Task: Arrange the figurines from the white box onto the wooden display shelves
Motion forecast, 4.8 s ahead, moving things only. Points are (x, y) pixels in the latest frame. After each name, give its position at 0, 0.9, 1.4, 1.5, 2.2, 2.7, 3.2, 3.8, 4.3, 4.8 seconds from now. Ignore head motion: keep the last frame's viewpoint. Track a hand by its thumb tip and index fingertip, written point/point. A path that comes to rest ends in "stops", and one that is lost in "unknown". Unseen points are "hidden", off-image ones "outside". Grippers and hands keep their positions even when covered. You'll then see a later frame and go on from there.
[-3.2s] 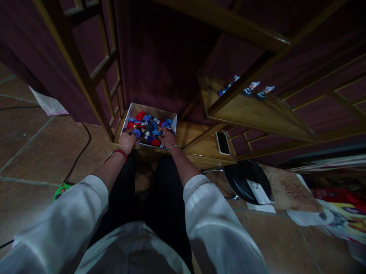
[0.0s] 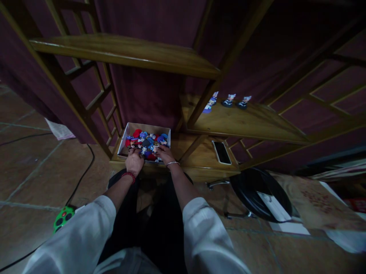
small figurine with light blue base: (146, 142) hidden hidden hidden (154, 142) (153, 146) stops
left hand: (140, 155)/(141, 151) (154, 145)/(156, 143) (154, 143)/(153, 143) (154, 143)/(153, 143) (154, 145)/(152, 139) (155, 149)/(154, 142) (154, 150)/(150, 146) (152, 155)/(151, 147) stops

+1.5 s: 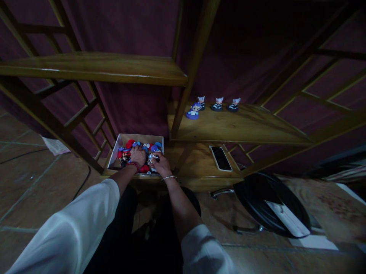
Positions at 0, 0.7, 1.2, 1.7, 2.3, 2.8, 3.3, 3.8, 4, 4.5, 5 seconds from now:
small figurine with light blue base: hidden (146, 152) (144, 157) stops
left hand: (145, 153)/(145, 154) (146, 155)/(144, 149) (146, 160)/(145, 153) (144, 162)/(140, 158) (142, 167)/(142, 158) (141, 166)/(141, 156) (141, 165)/(142, 159) (141, 165)/(142, 162) stops
right hand: (152, 158)/(151, 155) (152, 157)/(152, 154) (152, 158)/(152, 154) (149, 158)/(151, 153) (146, 159)/(146, 153) stops

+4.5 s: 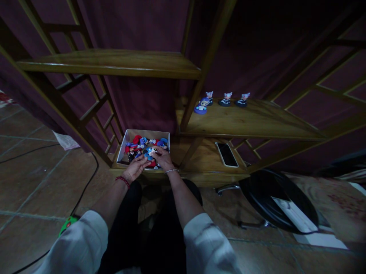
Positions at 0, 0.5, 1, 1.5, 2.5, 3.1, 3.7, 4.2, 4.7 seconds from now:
small figurine with light blue base: (150, 154) (150, 153) (150, 154) (150, 155) (147, 153) (147, 151) (146, 147) (145, 145) (140, 142)
left hand: (149, 158)/(150, 156) (148, 157)/(149, 156) (148, 157)/(149, 157) (148, 158)/(148, 158) (146, 156)/(146, 157) (147, 157)/(146, 152) (149, 148)/(150, 150) (143, 151)/(143, 147) (137, 150)/(140, 143)
right hand: (152, 154)/(151, 148) (152, 153)/(152, 148) (151, 154)/(151, 149) (151, 155)/(151, 150) (148, 154)/(148, 149) (149, 153)/(145, 147) (149, 150)/(145, 145) (149, 145)/(147, 138) (143, 143)/(143, 136)

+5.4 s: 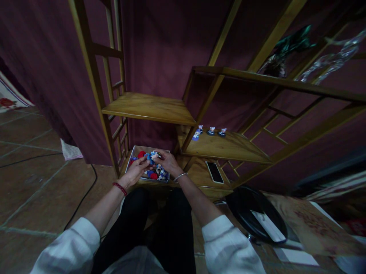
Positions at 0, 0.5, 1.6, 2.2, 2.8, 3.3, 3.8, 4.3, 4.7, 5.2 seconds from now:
small figurine with light blue base: (152, 157) (153, 157) (154, 162) (151, 163) (151, 167) (151, 165) (152, 159) (153, 164) (152, 169) (152, 163)
left hand: (152, 162)/(153, 159) (153, 162)/(153, 158) (154, 166)/(154, 164) (153, 168)/(154, 162) (153, 172)/(152, 170) (150, 170)/(149, 167) (149, 165)/(150, 161) (150, 171)/(150, 167) (150, 175)/(151, 169) (150, 168)/(151, 164)
right hand: (154, 159)/(152, 152) (155, 158)/(152, 153) (153, 163)/(150, 158) (152, 164)/(148, 160) (152, 168)/(147, 165) (152, 165)/(148, 162) (152, 161)/(149, 155) (153, 165)/(149, 160) (152, 170)/(148, 166) (152, 164)/(148, 158)

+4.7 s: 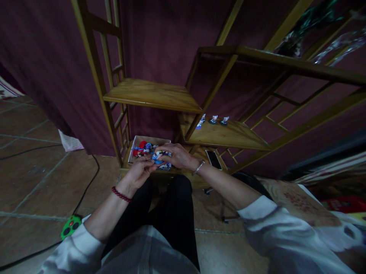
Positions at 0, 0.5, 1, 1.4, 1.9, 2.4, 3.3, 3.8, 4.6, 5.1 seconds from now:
small figurine with light blue base: (158, 157) (157, 151) (158, 151) (159, 150) (166, 152) (191, 155) (235, 154) (235, 154) (250, 160) (259, 155)
left hand: (156, 163)/(157, 157) (155, 157)/(157, 152) (157, 155)/(159, 150) (159, 154)/(159, 148) (166, 157)/(167, 151) (192, 162)/(192, 156) (238, 160)/(236, 153) (239, 162)/(234, 153) (255, 168)/(248, 160) (266, 162)/(262, 156)
right hand: (158, 158)/(153, 154) (158, 152)/(153, 147) (159, 152)/(155, 144) (160, 150)/(157, 144) (167, 152)/(164, 147) (193, 157)/(191, 147) (238, 156)/(234, 148) (239, 158)/(236, 150) (251, 163)/(246, 153) (261, 161)/(257, 144)

